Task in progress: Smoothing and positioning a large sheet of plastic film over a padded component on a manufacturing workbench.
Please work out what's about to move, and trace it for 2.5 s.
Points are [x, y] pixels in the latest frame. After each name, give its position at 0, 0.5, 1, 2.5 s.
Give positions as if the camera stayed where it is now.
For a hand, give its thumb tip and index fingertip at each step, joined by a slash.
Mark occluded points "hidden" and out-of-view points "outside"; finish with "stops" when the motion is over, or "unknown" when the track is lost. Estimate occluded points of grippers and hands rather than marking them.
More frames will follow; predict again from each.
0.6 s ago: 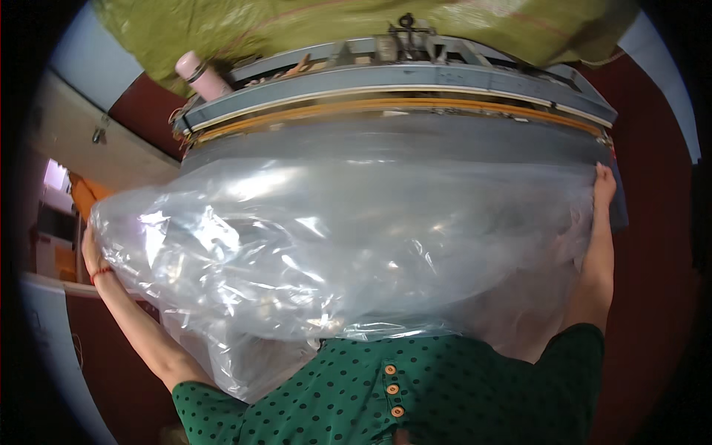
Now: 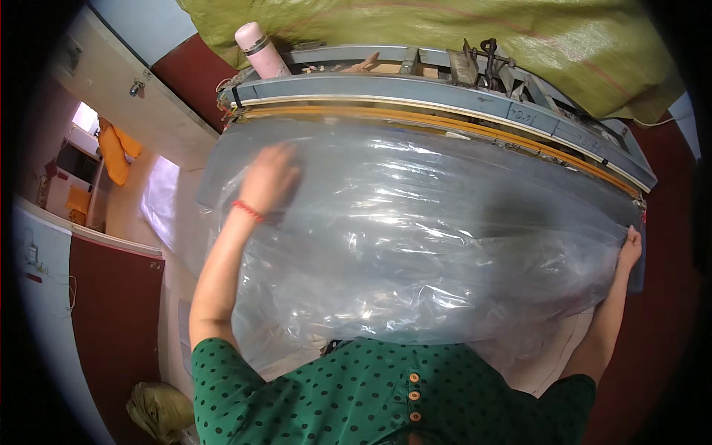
large clear plastic film: [400, 239] [410, 233] [462, 231] [386, 255]
left hand: [292, 170]/[291, 149] [326, 140]/[319, 139] [288, 106]/[291, 114] [238, 199]/[241, 192]
right hand: [632, 227]/[629, 233] [649, 246]/[644, 244] [639, 213]/[642, 216] [363, 166]/[371, 162]

